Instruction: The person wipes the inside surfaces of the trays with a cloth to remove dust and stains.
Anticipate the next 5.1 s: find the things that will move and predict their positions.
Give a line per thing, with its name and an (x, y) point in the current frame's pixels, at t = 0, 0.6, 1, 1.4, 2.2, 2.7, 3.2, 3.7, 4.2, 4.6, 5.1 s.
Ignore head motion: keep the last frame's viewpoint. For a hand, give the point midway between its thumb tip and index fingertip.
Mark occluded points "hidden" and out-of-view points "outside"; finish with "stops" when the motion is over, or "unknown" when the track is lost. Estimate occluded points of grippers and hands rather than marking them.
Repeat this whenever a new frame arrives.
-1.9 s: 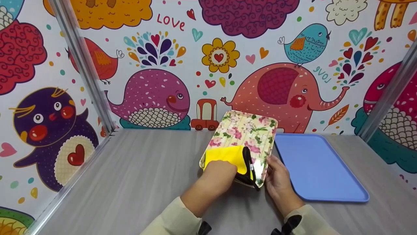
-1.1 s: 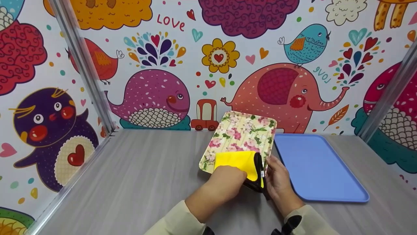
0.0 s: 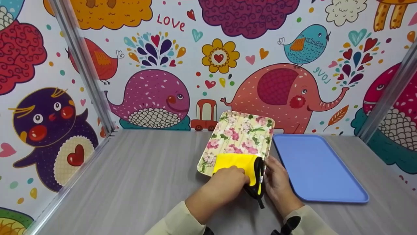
yellow cloth with black trim: (238, 170) (234, 168) (230, 165) (227, 163) (224, 157) (223, 156) (226, 157) (232, 161) (233, 167) (227, 168) (220, 169)
left hand: (245, 189) (237, 185) (232, 184) (228, 180) (230, 179) (226, 176) (232, 174) (238, 181) (240, 189) (228, 191) (219, 186)

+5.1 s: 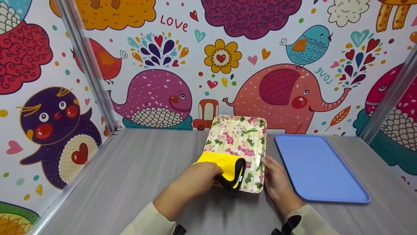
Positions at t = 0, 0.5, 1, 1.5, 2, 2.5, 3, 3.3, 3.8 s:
floral tray: (236, 153) (237, 154) (227, 156) (213, 159) stops
yellow cloth with black trim: (221, 168) (224, 173) (223, 175) (225, 177) (226, 178) (227, 179) stops
left hand: (220, 184) (220, 175) (215, 175) (216, 175) (216, 176) (218, 179) stops
right hand: (261, 160) (261, 160) (252, 161) (239, 162) (238, 166) (238, 166) (240, 166) (244, 164) (274, 156)

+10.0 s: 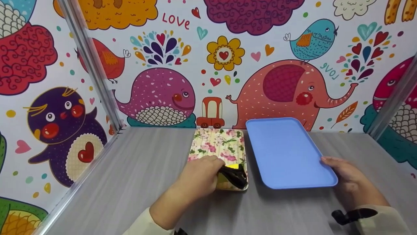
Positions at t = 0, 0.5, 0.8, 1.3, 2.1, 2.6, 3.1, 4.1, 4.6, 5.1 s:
yellow cloth with black trim: (231, 174) (238, 144) (262, 149) (257, 161) (253, 163) (253, 162) (255, 163) (260, 164) (263, 164) (264, 166)
blue tray: (288, 152) (279, 155) (276, 153) (277, 147) (273, 148) (271, 147) (269, 147) (265, 146) (261, 146) (260, 148)
left hand: (218, 173) (229, 149) (251, 151) (260, 176) (258, 181) (258, 181) (259, 183) (267, 182) (269, 184) (266, 186)
right hand: (319, 161) (308, 162) (306, 162) (308, 159) (304, 158) (300, 158) (297, 158) (293, 157) (290, 158) (289, 160)

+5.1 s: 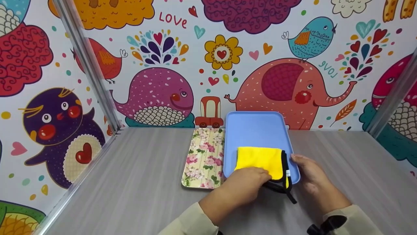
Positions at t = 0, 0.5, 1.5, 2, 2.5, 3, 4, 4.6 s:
yellow cloth with black trim: (263, 165) (258, 163) (248, 158) (243, 154) (243, 154) (246, 155) (263, 164) (262, 161)
left hand: (265, 186) (259, 181) (246, 179) (240, 168) (242, 170) (247, 177) (265, 182) (262, 179)

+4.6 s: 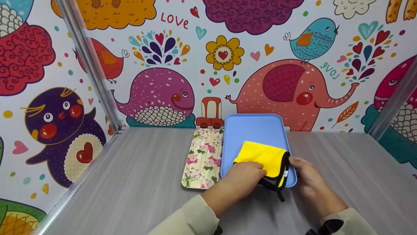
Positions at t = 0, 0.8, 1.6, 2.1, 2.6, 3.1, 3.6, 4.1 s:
yellow cloth with black trim: (262, 163) (254, 150) (240, 137) (236, 135) (235, 133) (234, 131) stops
blue tray: (257, 149) (256, 150) (255, 151) (254, 151) (253, 152) (253, 153) (251, 154) (250, 155)
left hand: (262, 180) (252, 166) (240, 152) (235, 149) (235, 143) stops

